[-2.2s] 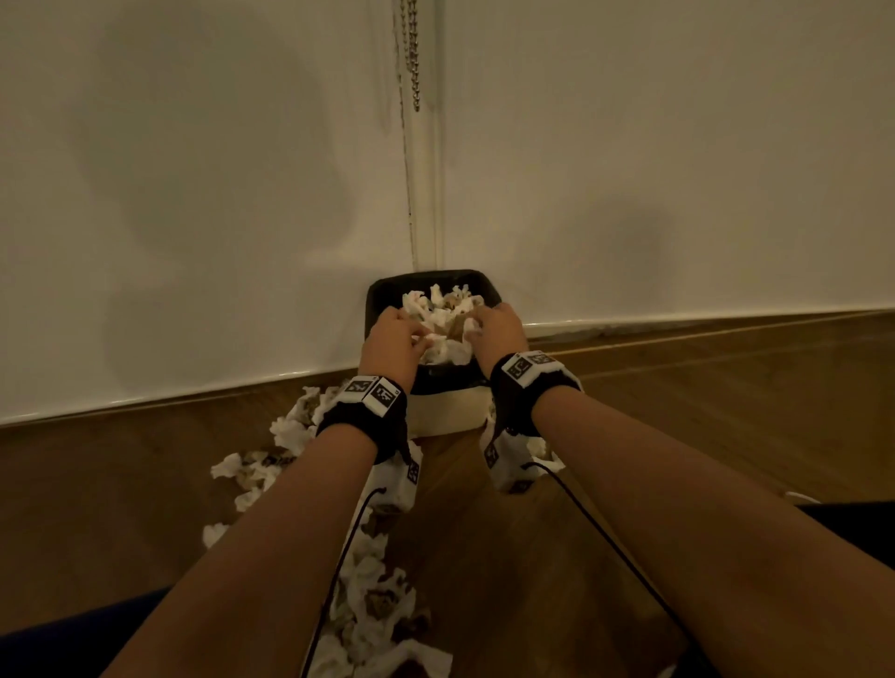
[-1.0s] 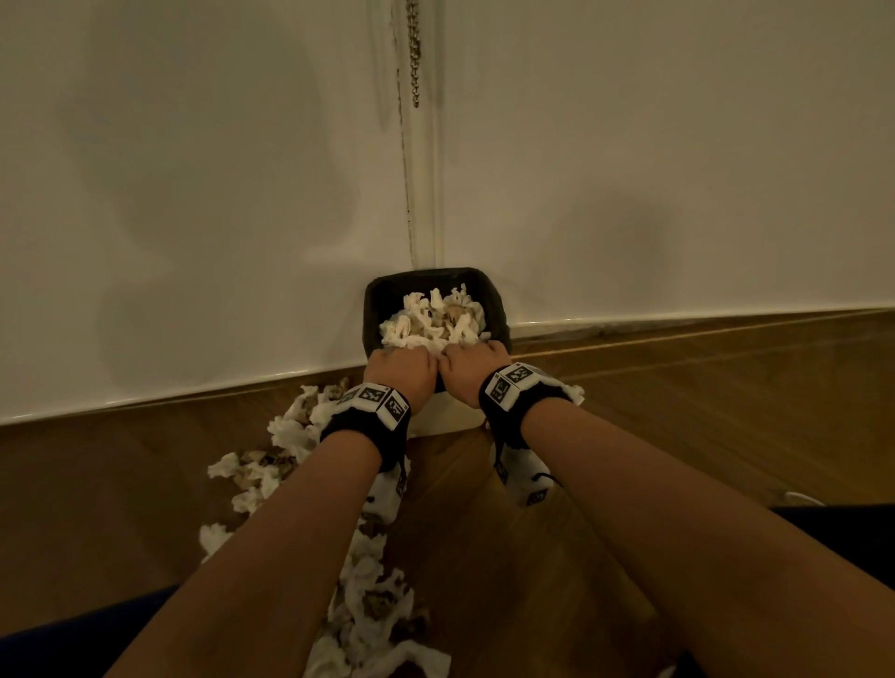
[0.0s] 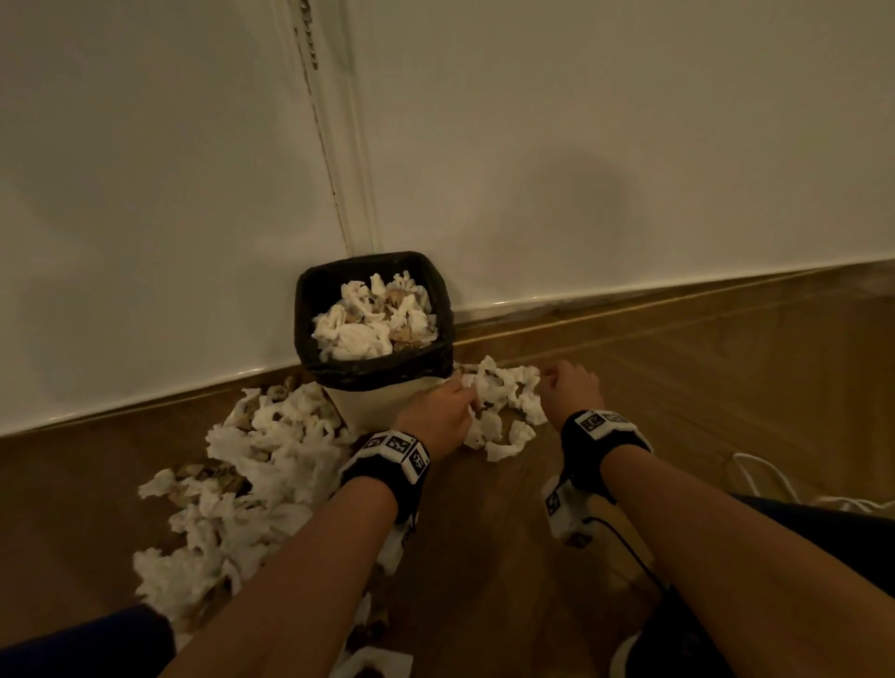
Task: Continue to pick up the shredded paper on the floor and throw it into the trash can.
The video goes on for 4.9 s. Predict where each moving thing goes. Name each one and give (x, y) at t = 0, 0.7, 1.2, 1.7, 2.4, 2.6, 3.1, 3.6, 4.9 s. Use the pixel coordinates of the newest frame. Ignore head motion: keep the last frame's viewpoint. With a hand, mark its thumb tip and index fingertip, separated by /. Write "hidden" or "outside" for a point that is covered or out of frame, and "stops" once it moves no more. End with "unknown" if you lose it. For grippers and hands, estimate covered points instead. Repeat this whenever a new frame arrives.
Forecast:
handful of white paper scraps: (482, 431) (452, 431) (454, 429) (458, 445) (462, 423) (478, 424) (496, 450) (471, 440) (255, 189)
small clump of white paper: (512, 440) (491, 432) (511, 442) (525, 465) (520, 447) (526, 445) (549, 453) hidden hidden
left hand: (471, 406)/(478, 405) (459, 474)/(457, 456) (453, 479)/(465, 441) (454, 479)/(456, 456) (464, 445)/(466, 427) (466, 439)/(477, 422) (512, 460)/(504, 425) (462, 457)/(471, 425) (293, 167)/(275, 163)
right hand: (550, 377)/(546, 374) (494, 450)/(485, 412) (497, 462)/(492, 455) (497, 492)/(489, 471) (515, 445)/(512, 470) (527, 446)/(516, 461) (543, 449)/(533, 468) (520, 453)/(511, 449) (385, 136)/(389, 167)

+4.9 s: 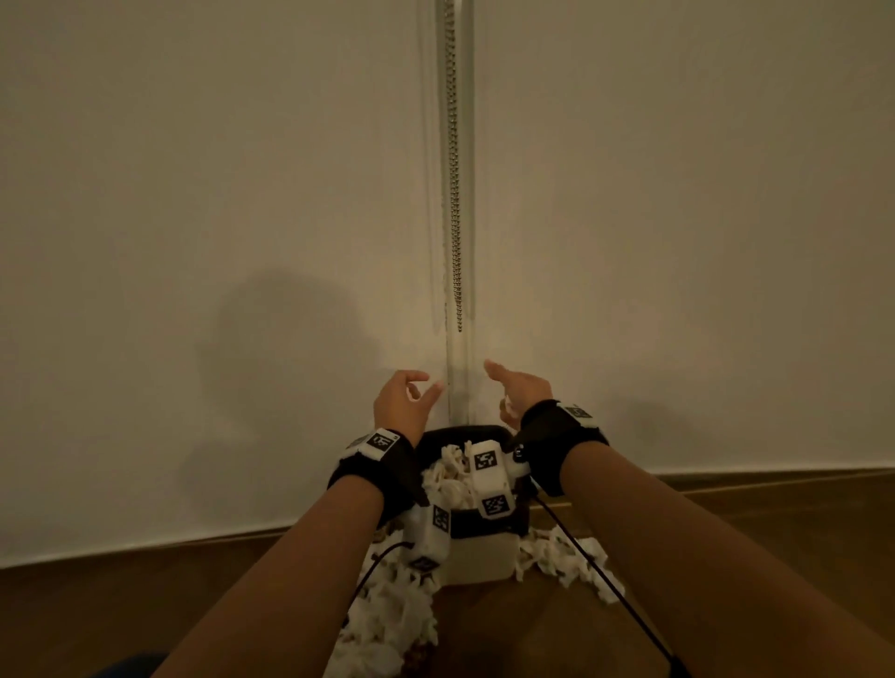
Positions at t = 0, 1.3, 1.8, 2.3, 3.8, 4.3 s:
handful of white paper scraps: (413, 391) (449, 455) hidden hidden hidden hidden
bunch of white paper shreds: (543, 554) (543, 554) (543, 554) (543, 554) (513, 576) (508, 596)
curled white paper scrap: hidden hidden hidden hidden (559, 580) (522, 581)
left hand: (433, 380)/(422, 376) (453, 453)/(436, 441) (532, 498)/(547, 509) (543, 596)/(554, 590) (550, 614)/(525, 598) (517, 602)/(522, 583)
right hand: (486, 364)/(485, 378) (517, 445)/(510, 452) (599, 505)/(590, 513) outside (594, 613)/(591, 627) (587, 591)/(571, 583)

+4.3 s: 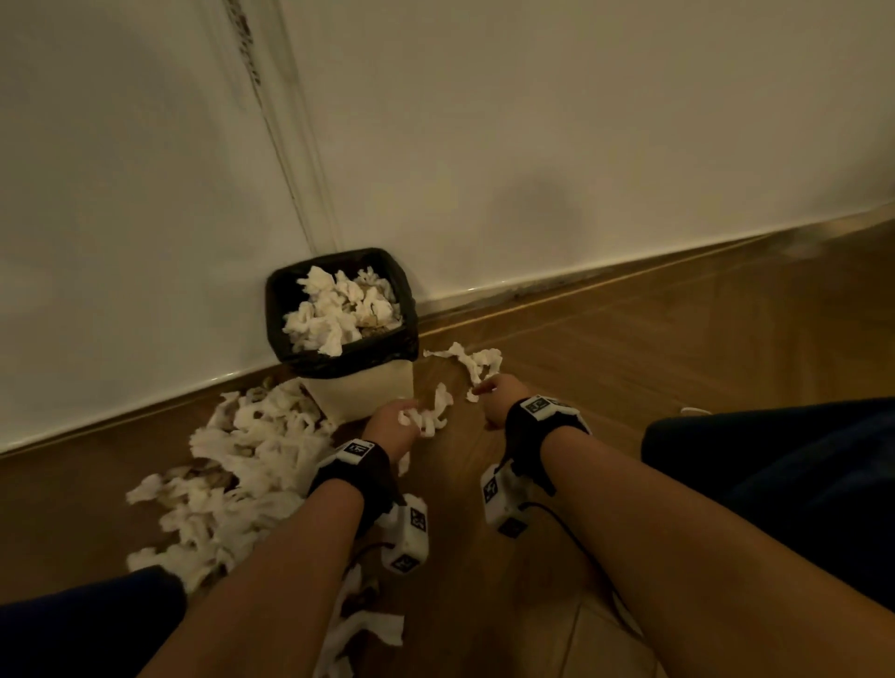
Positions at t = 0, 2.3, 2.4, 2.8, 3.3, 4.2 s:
bunch of white paper shreds: (407, 421) hidden (343, 317) hidden hidden hidden
curled white paper scrap: (438, 408) (438, 408) (438, 408) (438, 408) (442, 394) (416, 427)
right hand: (485, 398)/(470, 394) (355, 323)/(365, 336) (357, 301)/(367, 322) (450, 263)/(446, 277) (506, 349)/(502, 346) (492, 406)/(493, 397)

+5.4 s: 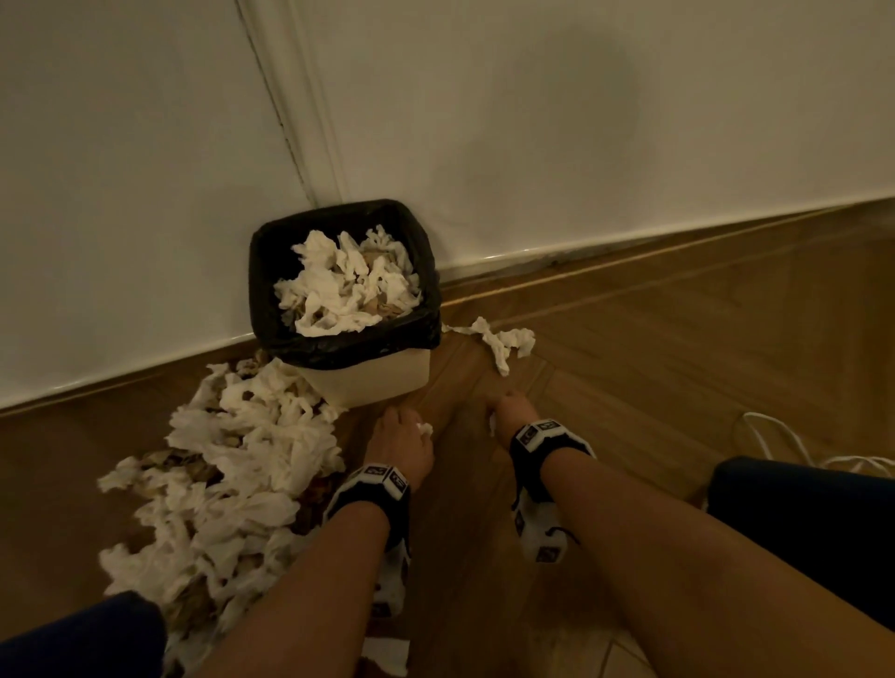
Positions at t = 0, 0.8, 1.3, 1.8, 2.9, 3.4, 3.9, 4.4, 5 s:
curled white paper scrap: (424, 428) (333, 370) (175, 271) (240, 273) hidden hidden hidden hidden hidden
small white paper wad: (492, 422) (460, 340) (421, 240) (368, 263) hidden hidden hidden hidden hidden
twisted white paper strip: (501, 343) (501, 343) (501, 343) (501, 343) (501, 343) (501, 343) (502, 334) (511, 366) (510, 384)
left hand: (422, 425)/(413, 419) (401, 344)/(408, 329) (239, 256)/(249, 226) (278, 274)/(286, 256) (467, 376)/(483, 373) (509, 386)/(490, 327) (509, 361)/(500, 329) (476, 372)/(477, 350) (462, 380)/(459, 383)
right hand: (496, 412)/(492, 415) (488, 324)/(497, 325) (424, 237)/(410, 214) (375, 256)/(380, 252) (575, 319)/(584, 288) (521, 404)/(524, 330) (504, 367)/(502, 335) (525, 380)/(528, 360) (549, 379)/(543, 379)

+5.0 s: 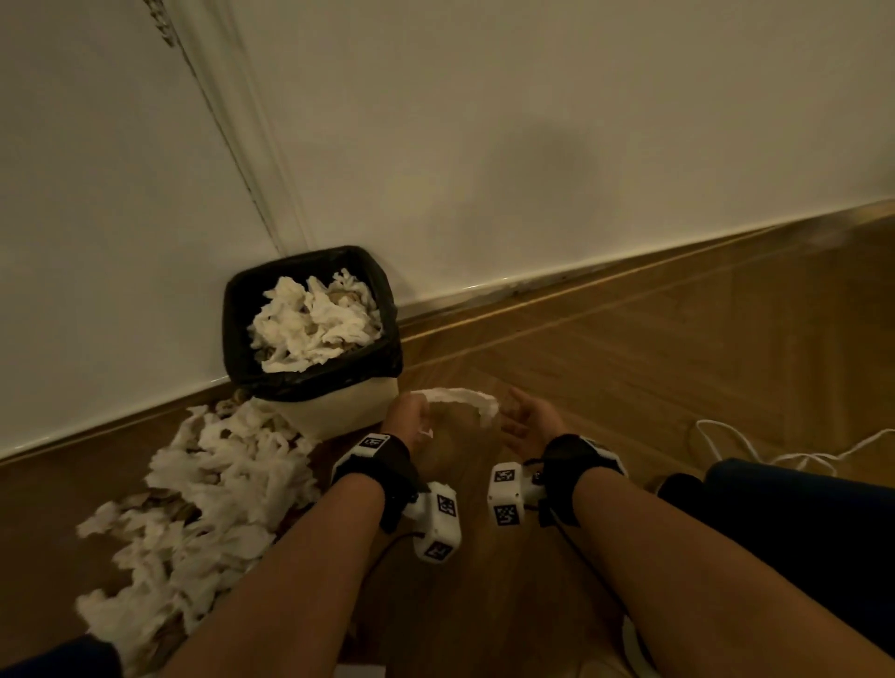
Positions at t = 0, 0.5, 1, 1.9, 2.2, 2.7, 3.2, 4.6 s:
twisted white paper strip: (459, 400) (409, 431) (424, 442) (317, 351) (242, 315) (287, 331) hidden hidden
left hand: (427, 404)/(427, 408) (402, 408)/(414, 419) (411, 421)/(427, 423) (310, 283)/(317, 303) (241, 322)/(272, 286) (286, 321)/(298, 324) (312, 342)/(319, 342) (291, 662)/(292, 610)
right hand: (508, 397)/(503, 398) (478, 419)/(471, 404) (485, 418)/(483, 418) (440, 303)/(437, 308) (370, 290)/(362, 295) (324, 328)/(334, 325) (311, 350)/(329, 360) (322, 585)/(334, 575)

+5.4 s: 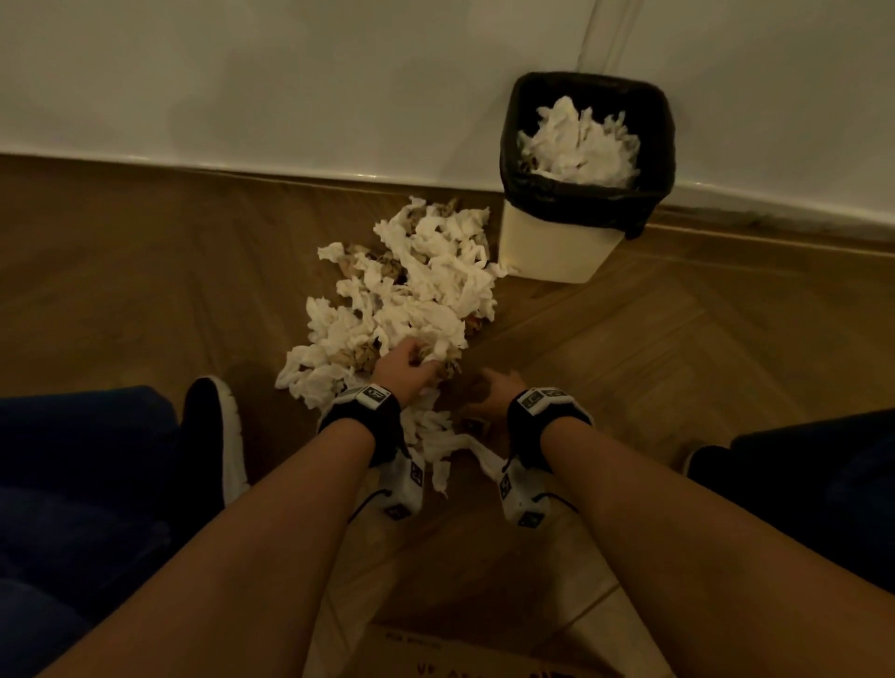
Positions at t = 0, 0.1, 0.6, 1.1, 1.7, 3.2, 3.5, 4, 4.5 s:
white and brown paper bunch: (434, 358) (435, 357) (448, 359) (443, 352) (448, 344) (434, 218) (493, 153) (595, 92) (595, 129)
flat white paper strip: (473, 449) (473, 449) (462, 442) (463, 428) (492, 388) (558, 277) (606, 204) (657, 128) (622, 138)
left hand: (439, 356)/(426, 345) (440, 353)/(427, 342) (446, 358)/(431, 348) (428, 336)/(423, 320) (433, 296)/(440, 336) (402, 159)/(430, 158) (459, 116)/(494, 97) (583, 106)/(576, 28) (598, 145)/(593, 113)
right hand: (457, 411)/(476, 376) (457, 428)/(462, 389) (482, 431)/(478, 403) (487, 418)/(477, 402) (498, 361)/(500, 374) (578, 275)/(560, 254) (631, 221)/(632, 177) (665, 167)/(689, 114) (630, 139)/(623, 137)

